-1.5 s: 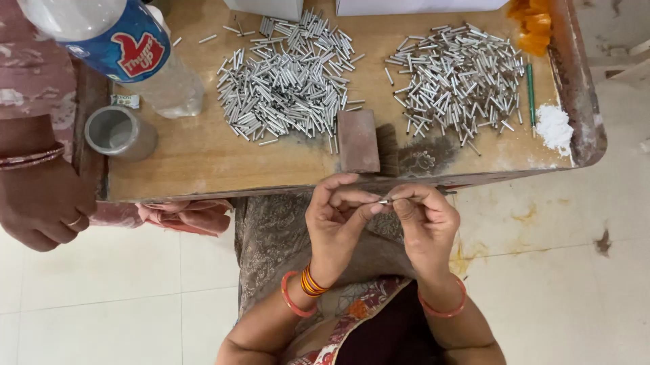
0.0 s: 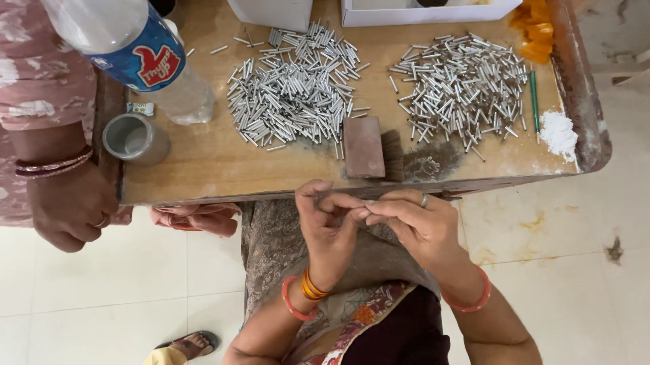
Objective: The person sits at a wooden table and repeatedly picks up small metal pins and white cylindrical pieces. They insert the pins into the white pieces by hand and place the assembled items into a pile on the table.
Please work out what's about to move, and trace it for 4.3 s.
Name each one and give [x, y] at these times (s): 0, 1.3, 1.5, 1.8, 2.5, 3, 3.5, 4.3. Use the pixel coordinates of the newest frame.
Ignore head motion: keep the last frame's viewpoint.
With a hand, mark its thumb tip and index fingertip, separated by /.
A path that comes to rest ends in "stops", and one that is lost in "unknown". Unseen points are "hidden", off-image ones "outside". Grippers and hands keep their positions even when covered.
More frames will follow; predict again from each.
left hand: [363, 208]/[329, 185] [389, 154]/[385, 145] [387, 155]/[382, 148] [389, 174]/[385, 133] [395, 199]/[377, 164] [363, 207]/[358, 192] [318, 176]/[321, 168] [369, 202]/[339, 189]
right hand: [382, 213]/[374, 205] [398, 155]/[401, 145] [405, 151]/[409, 145] [422, 175]/[429, 163] [407, 208]/[413, 200] [403, 199]/[399, 197] [421, 177]/[421, 176] [393, 199]/[398, 192]

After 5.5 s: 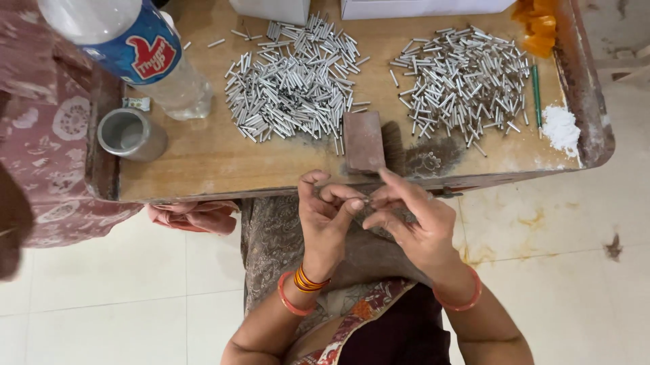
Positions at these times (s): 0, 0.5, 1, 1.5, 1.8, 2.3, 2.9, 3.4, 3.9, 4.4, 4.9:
small silver metal tube: hidden hidden hidden hidden hidden hidden hidden hidden [324, 146] [380, 195] [390, 206]
left hand: [360, 201]/[329, 175] [363, 204]/[342, 189] [390, 167]/[384, 125] [393, 157]/[394, 138] [394, 158]/[394, 145] [403, 178]/[395, 133] [401, 202]/[382, 163] [373, 208]/[364, 179] [321, 147]/[315, 144] [372, 202]/[373, 194] [383, 209]/[349, 182]
right hand: [372, 214]/[373, 181] [386, 210]/[383, 191] [436, 147]/[430, 107] [404, 154]/[404, 145] [401, 159]/[405, 147] [431, 175]/[438, 156] [404, 211]/[411, 203] [401, 200]/[402, 197] [439, 160]/[440, 159] [406, 198]/[404, 194] [400, 205]/[402, 202]

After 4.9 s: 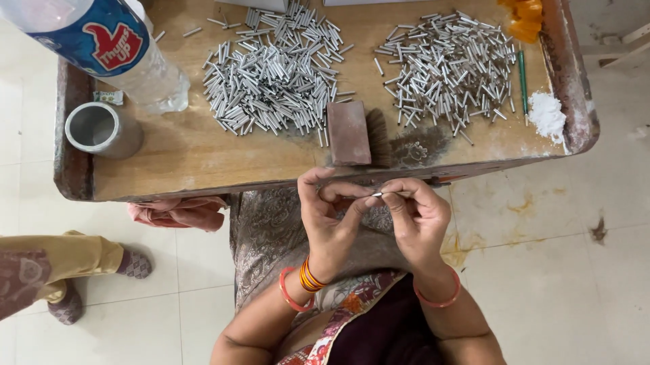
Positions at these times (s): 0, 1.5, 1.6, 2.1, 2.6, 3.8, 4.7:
small silver metal tube: [377, 195] [353, 202] [352, 200] hidden hidden hidden hidden
left hand: [370, 198]/[334, 172] [348, 200]/[314, 181] [343, 199]/[312, 180] [383, 176]/[379, 122] [368, 155]/[379, 133] [368, 183]/[363, 166] [368, 206]/[356, 185]
right hand: [387, 193]/[389, 190] [360, 210]/[359, 200] [359, 203]/[364, 184] [427, 142]/[441, 106] [397, 159]/[396, 143] [410, 166]/[415, 156] [385, 197]/[385, 195]

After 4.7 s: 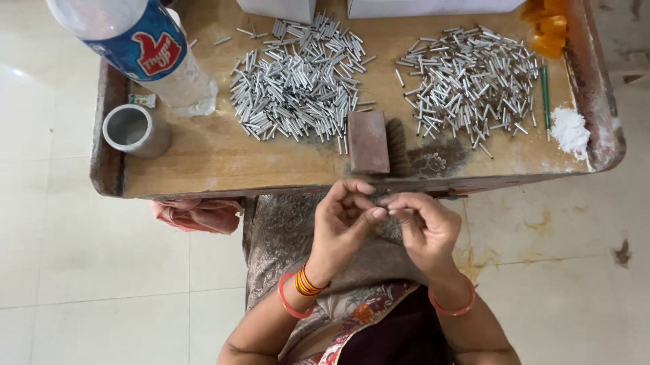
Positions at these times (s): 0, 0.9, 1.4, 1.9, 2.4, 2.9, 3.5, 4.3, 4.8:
small silver metal tube: hidden [378, 184] [393, 205] [386, 204] [381, 205] [378, 208] hidden hidden hidden
left hand: [380, 211]/[369, 190] [367, 195]/[366, 186] [385, 208]/[349, 172] [373, 203]/[342, 186] [372, 208]/[334, 181] [371, 206]/[338, 183] [396, 173]/[390, 124] [400, 171]/[398, 156] [397, 177]/[396, 142]
right hand: [397, 202]/[398, 200] [422, 187]/[423, 183] [404, 203]/[405, 199] [395, 213]/[398, 190] [388, 213]/[389, 204] [389, 213]/[386, 206] [449, 156]/[441, 118] [405, 171]/[409, 161] [430, 178]/[434, 164]

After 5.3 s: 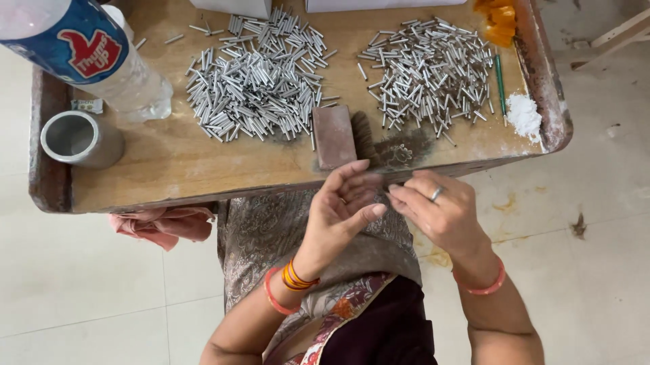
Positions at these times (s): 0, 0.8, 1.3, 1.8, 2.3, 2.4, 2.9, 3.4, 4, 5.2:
small silver metal tube: hidden hidden hidden [366, 200] [366, 203] [361, 206] [354, 207] [352, 211] [342, 207] hidden
left hand: [379, 208]/[365, 164] [308, 178]/[310, 168] [290, 141]/[289, 134] [357, 206]/[352, 189] [353, 206]/[318, 190] [348, 205]/[318, 196] [340, 210]/[304, 193] [344, 213]/[307, 194] [335, 210]/[306, 194] [147, 253]/[145, 237]
right hand: [391, 196]/[397, 190] [397, 175]/[398, 175] [402, 156]/[403, 154] [382, 198]/[380, 194] [373, 201]/[378, 197] [371, 203]/[376, 196] [358, 216]/[360, 206] [360, 213]/[358, 208] [348, 222]/[349, 199] [361, 158]/[359, 110]

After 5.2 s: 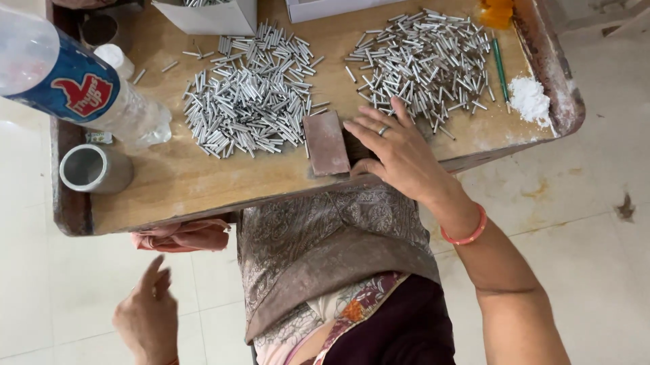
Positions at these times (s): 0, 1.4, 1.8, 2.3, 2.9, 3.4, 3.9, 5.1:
left hand: [165, 274]/[162, 259] [342, 159]/[340, 123] [359, 154]/[357, 138] [359, 159]/[353, 151] [354, 220]/[343, 200] [376, 214]/[354, 179] [316, 208]/[317, 199] [280, 158]/[273, 158]
right hand: [356, 170]/[348, 123] [376, 156]/[374, 145] [371, 154]/[370, 140] [375, 157]/[378, 145] [399, 186]/[401, 179] [381, 229]/[389, 216] [397, 189]/[396, 187] [402, 160]/[404, 159]

